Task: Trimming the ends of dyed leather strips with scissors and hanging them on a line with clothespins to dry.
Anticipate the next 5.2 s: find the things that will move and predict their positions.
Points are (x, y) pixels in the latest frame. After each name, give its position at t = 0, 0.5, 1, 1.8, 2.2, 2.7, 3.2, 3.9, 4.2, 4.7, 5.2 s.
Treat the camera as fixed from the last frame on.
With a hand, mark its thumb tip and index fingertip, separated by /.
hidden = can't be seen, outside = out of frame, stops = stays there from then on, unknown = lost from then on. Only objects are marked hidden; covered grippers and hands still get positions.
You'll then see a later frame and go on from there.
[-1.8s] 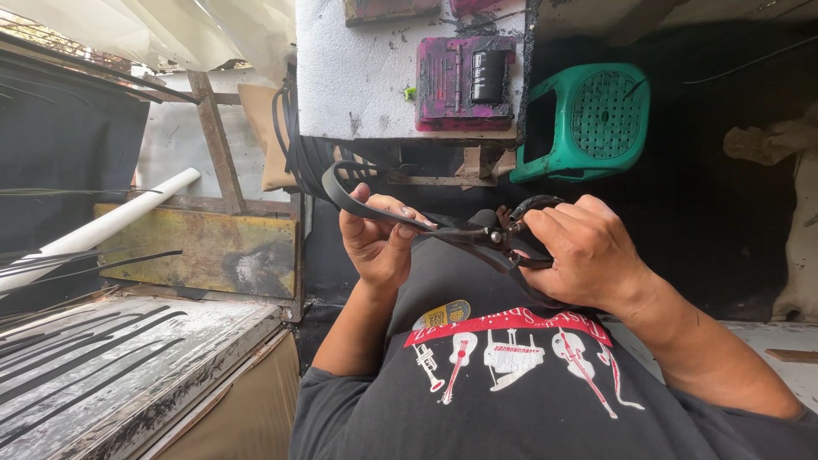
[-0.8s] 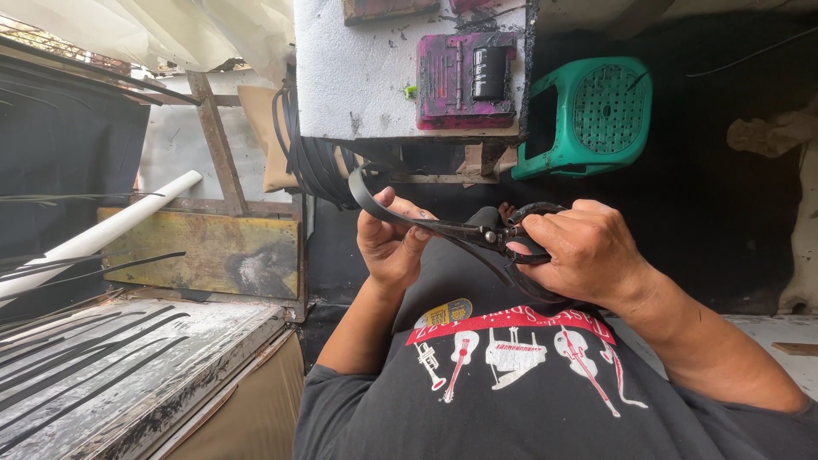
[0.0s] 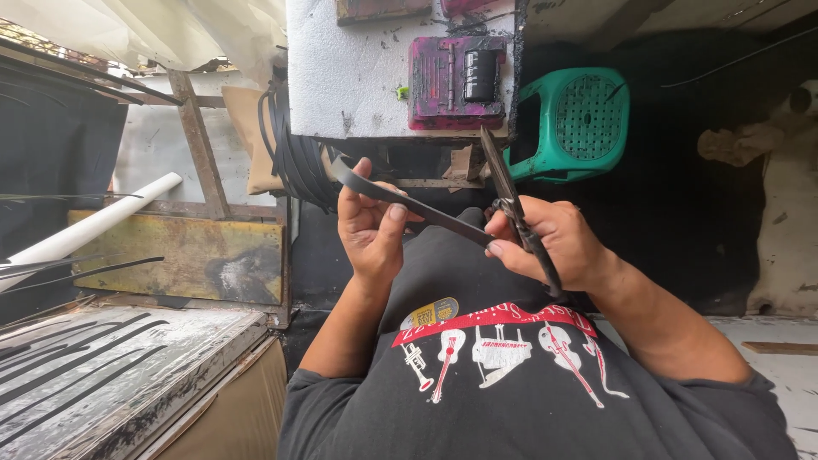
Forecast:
black metal scissors: (514, 212) (502, 224) (494, 238) (468, 226) outside outside outside outside outside (453, 181) (459, 194)
black leather strip: (390, 197) (375, 213) (376, 219) (362, 212) (346, 189) (355, 184) (397, 185) (390, 163) (389, 171) (399, 179) (410, 189)
left hand: (399, 209)/(361, 163) (417, 228)/(379, 181) (421, 234)/(389, 193) (405, 228)/(368, 184) (354, 193)/(341, 170) (367, 189)/(354, 171) (430, 234)/(430, 215) (386, 180)/(386, 151) (385, 184)/(388, 163) (393, 188)/(401, 173) (409, 195)/(417, 191)
right hand: (493, 248)/(491, 235) (518, 237)/(525, 222) (514, 252)/(532, 237) (492, 235)/(512, 224) (516, 5)/outside outside (432, 185)/(425, 187) outside outside (454, 238)/(496, 165) (460, 243)/(497, 171)

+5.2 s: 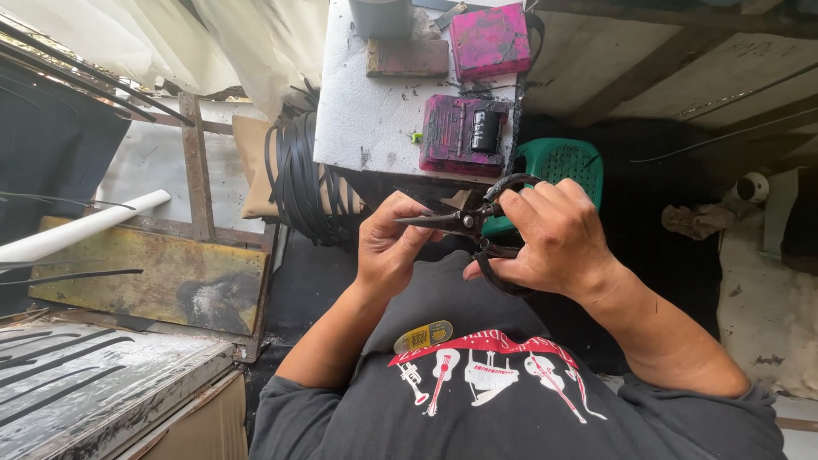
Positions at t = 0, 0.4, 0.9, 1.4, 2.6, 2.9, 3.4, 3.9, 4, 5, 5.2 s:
black metal scissors: (473, 221) (471, 224) (472, 228) (474, 228) (454, 34) (463, 34) stops
black leather strip: (427, 215) (426, 215) (426, 216) (425, 215) (404, 185) (416, 197) (401, 169) (452, 100) (469, 103) (402, 87) (377, 93)
left hand: (426, 220)/(433, 217) (423, 222)/(430, 219) (423, 224)/(429, 220) (425, 222)/(430, 216) (403, 196)/(386, 165) (427, 201)/(402, 158) (339, 193)/(337, 182) (386, 115)/(401, 120) (397, 114)/(407, 126) (337, 77)/(318, 109) (306, 74)/(282, 109)
right hand: (465, 268)/(502, 207) (465, 271)/(502, 212) (470, 273)/(508, 219) (472, 271)/(512, 222) (474, 47)/(475, 22) (423, 197)/(411, 196) (516, 148)/(507, 139) (484, 123)/(486, 119) (486, 121)/(492, 120) (479, 117)/(470, 112) (476, 115)/(461, 111)

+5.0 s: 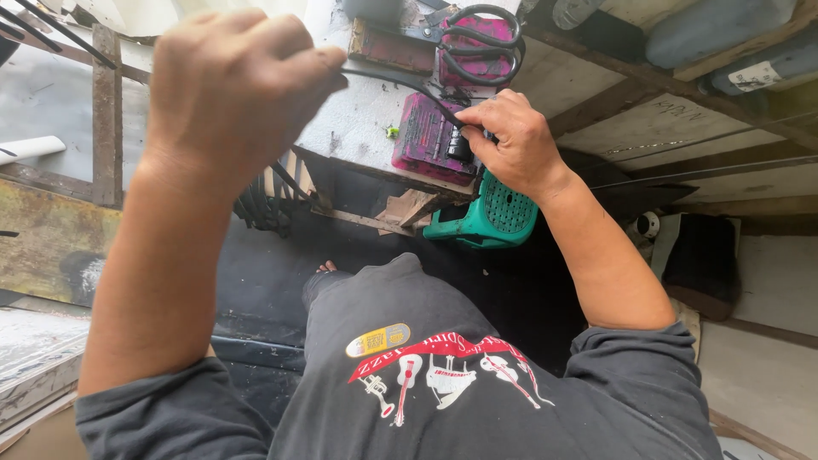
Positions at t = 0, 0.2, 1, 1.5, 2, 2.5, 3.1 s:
black leather strip: (399, 80) (368, 81) (320, 89) (327, 89) (332, 89) (486, 138) (538, 159)
left hand: (334, 54)/(310, 86) (292, 43)/(261, 76) (433, 114)/(433, 123) (446, 123)/(448, 125) (451, 123)/(447, 128) (452, 127)/(448, 129) (454, 129)/(451, 133)
right hand: (465, 127)/(458, 121) (462, 124)/(450, 118) (466, 122)/(457, 127) (492, 128)/(488, 138) (518, 133)/(530, 153) (589, 159)/(586, 170) (671, 205)/(667, 208)

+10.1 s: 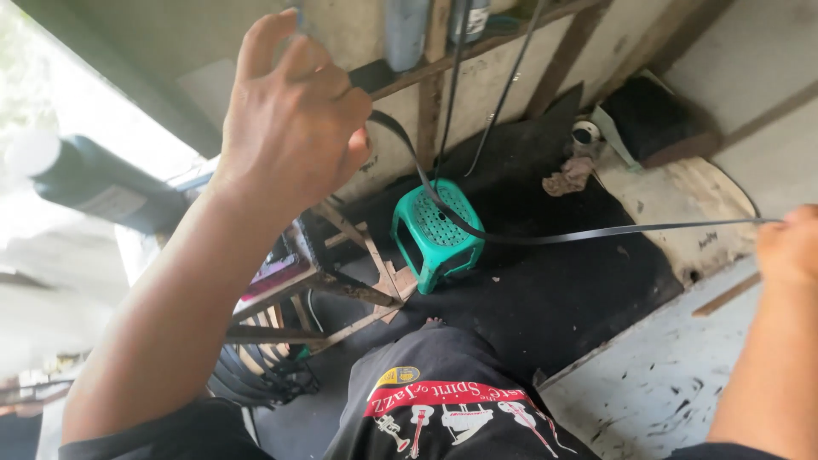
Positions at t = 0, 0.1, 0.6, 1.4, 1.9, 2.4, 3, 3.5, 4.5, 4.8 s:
black leather strip: (511, 239) (514, 251) (485, 258) outside outside outside outside outside outside outside
left hand: (353, 121)/(345, 119) (378, 107)/(369, 108) (565, 50)/(558, 70) outside outside outside outside outside unknown
right hand: (781, 226)/(791, 215) (746, 247)/(755, 242) (644, 313)/(644, 311) (812, 258)/(801, 253) outside outside outside outside outside outside

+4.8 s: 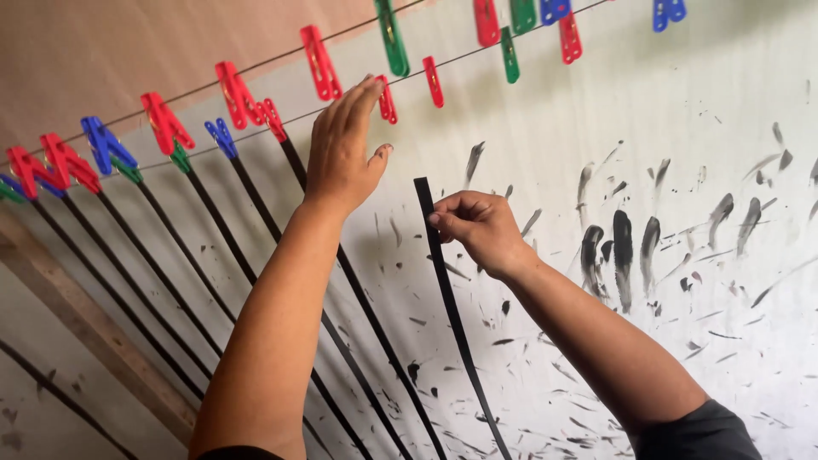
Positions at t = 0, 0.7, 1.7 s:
black leather strip: (455, 319) (458, 276) (460, 266)
small red clothespin: (386, 100) (386, 85) (404, 91)
left hand: (385, 149)/(379, 84) (383, 89)/(370, 58) (386, 83)/(380, 73)
right hand: (433, 218)/(435, 218) (424, 171)/(424, 168) (411, 151)/(407, 144)

